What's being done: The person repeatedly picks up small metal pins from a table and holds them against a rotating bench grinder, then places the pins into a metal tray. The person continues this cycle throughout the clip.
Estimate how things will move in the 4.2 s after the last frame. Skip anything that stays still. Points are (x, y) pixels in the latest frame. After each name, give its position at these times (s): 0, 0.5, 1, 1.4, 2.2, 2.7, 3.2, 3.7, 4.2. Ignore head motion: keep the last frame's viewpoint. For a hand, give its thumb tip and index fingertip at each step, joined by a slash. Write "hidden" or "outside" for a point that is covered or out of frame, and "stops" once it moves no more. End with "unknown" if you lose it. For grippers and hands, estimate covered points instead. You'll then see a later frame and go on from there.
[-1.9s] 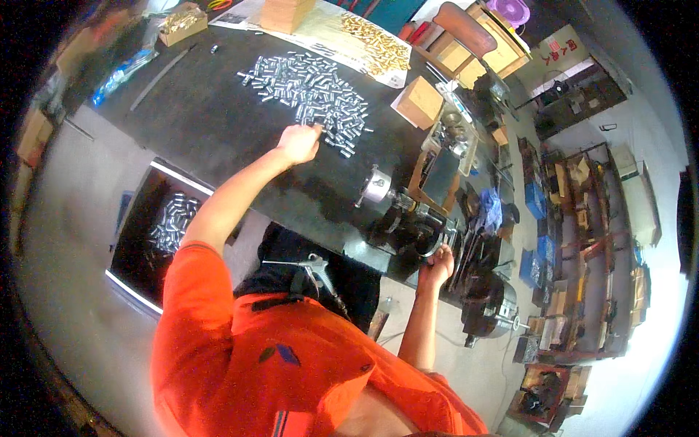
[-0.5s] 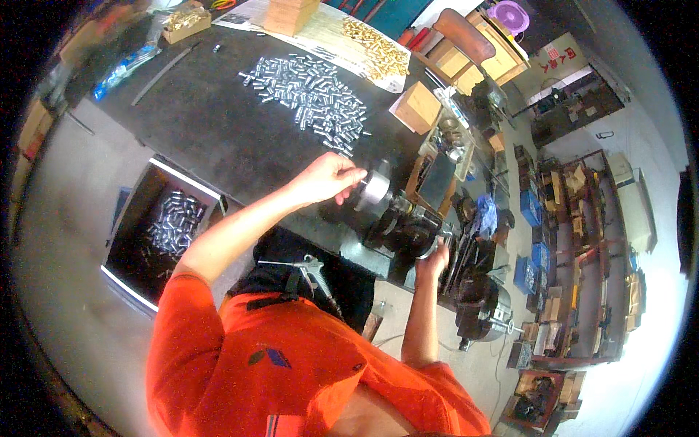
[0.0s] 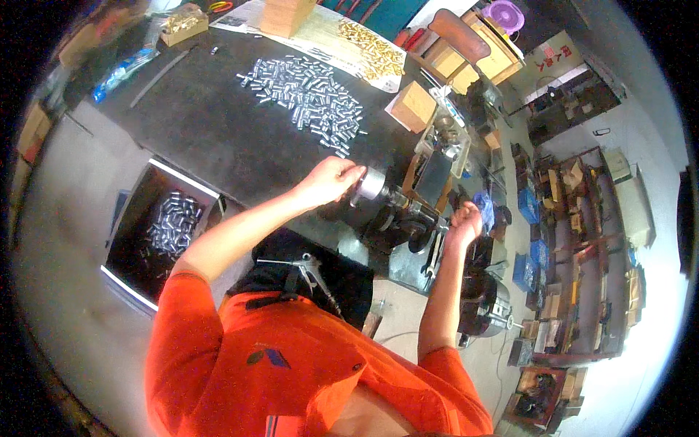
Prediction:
metal hand crank: (453, 222) (457, 231) (443, 224) (447, 247) (437, 246) (438, 236) (434, 242) (433, 248) (443, 252)
small silver metal pin: hidden hidden hidden hidden hidden (328, 139) (341, 154) (359, 178) (360, 180)
left hand: (364, 169)/(354, 187) (361, 169)/(352, 187) (361, 168)/(352, 185) (352, 166)/(343, 183) (160, 224)/(157, 223) (326, 141)/(315, 140) (325, 152)/(323, 148) (354, 173)/(357, 173) (355, 174)/(356, 177)
right hand: (473, 206)/(467, 203) (481, 223)/(477, 221) (448, 217)/(444, 214) (468, 252)/(462, 250) (453, 255)/(446, 254) (441, 235)/(436, 229) (439, 242)/(433, 239) (441, 246)/(437, 244) (457, 257)/(452, 254)

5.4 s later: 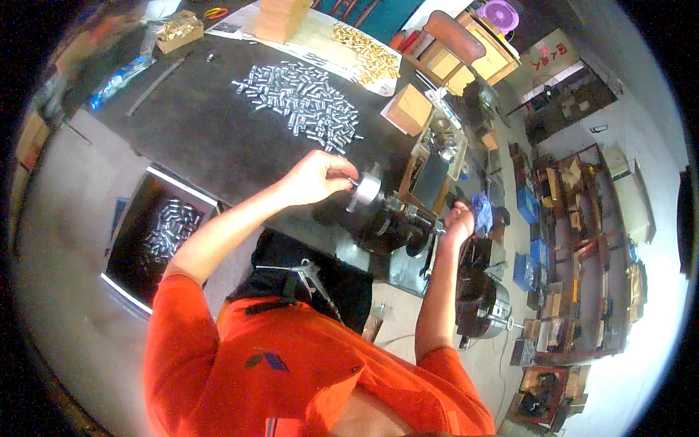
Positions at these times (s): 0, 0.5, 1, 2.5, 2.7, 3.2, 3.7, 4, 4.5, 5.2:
silver air blow gun: (307, 271) (307, 271) (307, 271) (307, 271) (307, 271) (307, 271) (307, 271) (307, 271) (338, 282) (346, 298)
metal hand crank: (447, 227) (441, 250) (439, 252) (450, 226) (453, 240) (440, 231) (443, 256) (432, 256) stops
small silver metal pin: (353, 182) (350, 182) (356, 184) hidden hidden (353, 183) (321, 200) (291, 239) (268, 248) (281, 275)
left hand: (350, 186)/(356, 179) (352, 172)/(346, 183) (358, 174)/(347, 189) (358, 172)/(347, 184) (355, 173)/(345, 186) (354, 170)/(347, 187) (312, 199)/(314, 196) (282, 237)/(294, 228) (260, 244)/(267, 244) (280, 284)/(281, 270)
right hand: (462, 207)/(457, 203) (454, 257)/(449, 252) (451, 258)/(447, 254) (469, 211)/(465, 209) (476, 239)/(471, 238) (442, 223)/(438, 221) (467, 264)/(461, 264) (372, 304)/(371, 286) (344, 311)/(339, 300) (349, 317)/(342, 308)

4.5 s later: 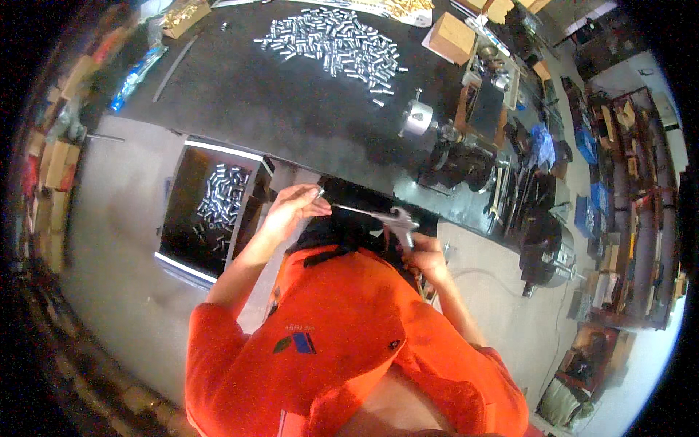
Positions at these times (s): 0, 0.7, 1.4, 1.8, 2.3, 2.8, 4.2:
silver air blow gun: (398, 223) (408, 240) (522, 87) (446, 77) (458, 92) (433, 201) (357, 188)
small silver metal pin: (320, 193) (337, 221) (334, 218) (309, 208) (320, 199) (335, 196) (352, 128)
left hand: (312, 191)/(320, 190) (338, 230)/(338, 215) (330, 209)/(337, 220) (303, 199)/(311, 206) (314, 188)/(328, 205) (327, 182)/(340, 198) (356, 212)/(351, 179)
right hand: (406, 254)/(400, 242) (411, 261)/(403, 251) (534, 117)/(529, 125) (470, 98)/(478, 107) (490, 111)/(498, 115) (451, 220)/(446, 209) (370, 225)/(361, 187)

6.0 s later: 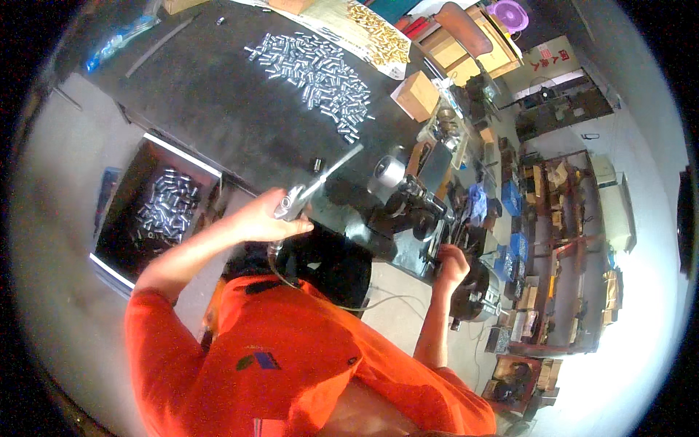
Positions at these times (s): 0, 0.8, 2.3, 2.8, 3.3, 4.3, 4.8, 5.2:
silver air blow gun: (293, 202) (343, 279) (310, 260) stops
metal hand crank: (444, 243) (436, 238) (430, 234) (445, 237) (436, 226) (438, 224) (448, 233) (447, 215)
small silver metal pin: (318, 165) (318, 165) (373, 164) (378, 166) (378, 165) (377, 167) (374, 167) (345, 149)
left hand: (309, 230)/(299, 221) (280, 251)/(285, 255) (369, 158)/(371, 160) (374, 165)/(377, 164) (373, 164)/(375, 163) (378, 159)/(366, 169) (376, 155)/(361, 172) (347, 138)/(331, 155)
right hand: (453, 256)/(449, 246) (340, 289)/(345, 292) (434, 230)/(431, 217) (458, 248)/(454, 238) (441, 224)/(435, 212) (436, 220)/(431, 214) (462, 246)/(460, 241) (458, 200)/(453, 197)

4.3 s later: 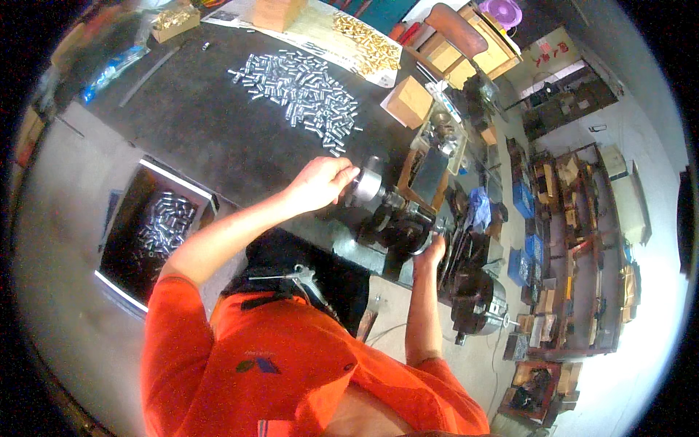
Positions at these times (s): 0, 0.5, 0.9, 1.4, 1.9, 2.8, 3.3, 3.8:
metal hand crank: (436, 234) (442, 244) (442, 224) (430, 248) (428, 245) (430, 251) (441, 245) (451, 231)
small silver metal pin: (356, 180) (352, 180) (320, 164) hidden hidden hidden hidden hidden
small silver metal pin: hidden hidden hidden hidden (340, 152) (355, 180) stops
left hand: (357, 172)/(347, 183) (354, 167)/(342, 187) (322, 153)/(309, 172) (177, 208)/(171, 206) (340, 160)/(337, 150) (348, 174)/(353, 173) (352, 167)/(350, 178) (350, 176)/(354, 174)
right hand: (436, 230)/(431, 224) (462, 256)/(459, 250) (456, 207)/(450, 204) (438, 249)/(434, 247) (432, 249)/(430, 244) (441, 254)/(436, 252) (460, 250)/(453, 248) (475, 225)/(467, 226)

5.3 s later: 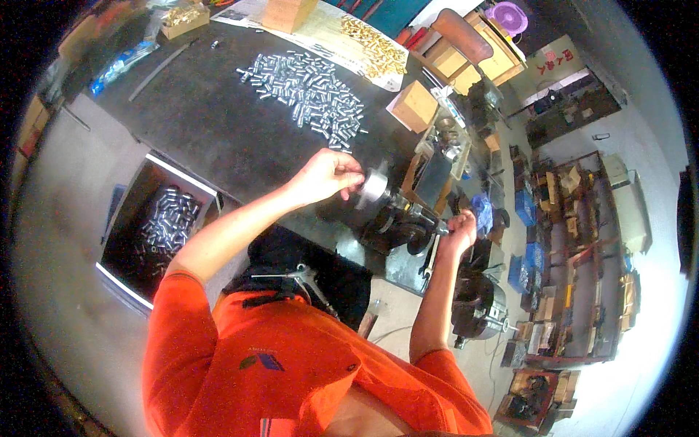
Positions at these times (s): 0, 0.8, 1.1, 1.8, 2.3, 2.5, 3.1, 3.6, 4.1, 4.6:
metal hand crank: (449, 228) (449, 224) (439, 253) (444, 250) (436, 234) (430, 243) (429, 249) (429, 251) (451, 238) (433, 250)
small silver metal pin: hidden hidden hidden hidden hidden (333, 130) (300, 165) (359, 176) (360, 181) (358, 182)
left hand: (360, 178)/(360, 180) (359, 167)/(350, 185) (360, 166)/(350, 185) (180, 208)/(179, 214) (335, 135)/(322, 133) (331, 137)/(326, 134) (304, 172)/(302, 166) (354, 172)/(357, 171) (355, 180)/(358, 175) (353, 179)/(355, 175)
right hand: (469, 214)/(464, 213) (467, 210)/(463, 210) (456, 255)/(451, 256) (468, 254)/(462, 254) (439, 232)/(433, 227) (436, 242)/(430, 241) (437, 247)/(432, 246) (439, 250)/(433, 250) (475, 234)/(467, 234) (442, 247)/(437, 246)

